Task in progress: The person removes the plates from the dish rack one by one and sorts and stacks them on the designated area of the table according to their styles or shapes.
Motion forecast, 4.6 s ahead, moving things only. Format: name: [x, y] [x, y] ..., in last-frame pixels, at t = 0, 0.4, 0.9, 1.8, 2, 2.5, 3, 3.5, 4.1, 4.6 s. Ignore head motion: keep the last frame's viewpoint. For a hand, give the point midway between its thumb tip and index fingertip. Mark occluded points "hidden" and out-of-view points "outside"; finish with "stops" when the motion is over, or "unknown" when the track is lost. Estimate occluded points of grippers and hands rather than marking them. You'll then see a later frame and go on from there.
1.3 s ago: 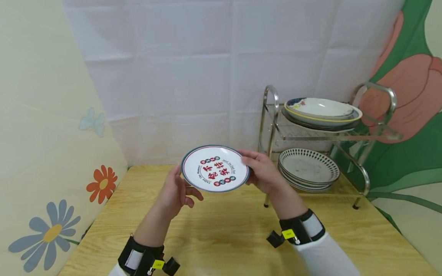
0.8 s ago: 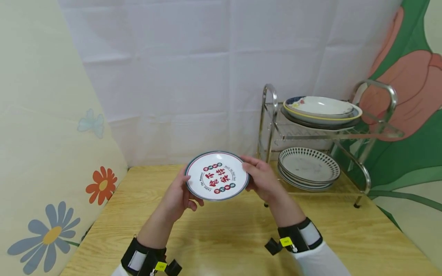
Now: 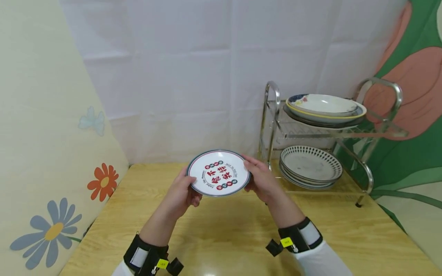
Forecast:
small white plate with red characters: [219, 172] [211, 165] [177, 148] [155, 171] [154, 172] [155, 176] [155, 176] [155, 178] [154, 178] [159, 178]
left hand: [206, 171] [197, 166] [167, 157] [146, 182] [146, 184] [146, 186] [147, 188] [145, 190] [142, 188] [158, 160]
right hand: [251, 158] [248, 157] [231, 172] [215, 190] [215, 190] [215, 190] [213, 194] [211, 196] [211, 192] [232, 145]

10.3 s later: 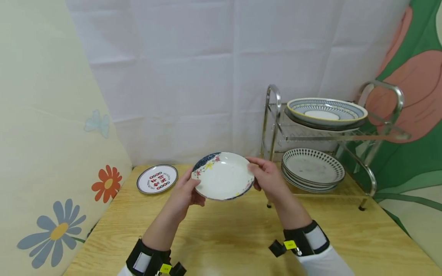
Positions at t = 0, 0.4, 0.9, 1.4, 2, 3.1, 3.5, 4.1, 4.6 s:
white plate with blue floral patch: hidden [221, 176] [214, 171] [196, 159] [160, 154] [153, 177] stops

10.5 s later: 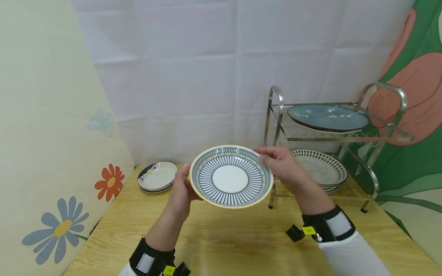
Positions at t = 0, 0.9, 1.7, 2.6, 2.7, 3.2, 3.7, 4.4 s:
blue striped plate with yellow rim: hidden [233, 183] [217, 165] [163, 155] [161, 159] [157, 170] stops

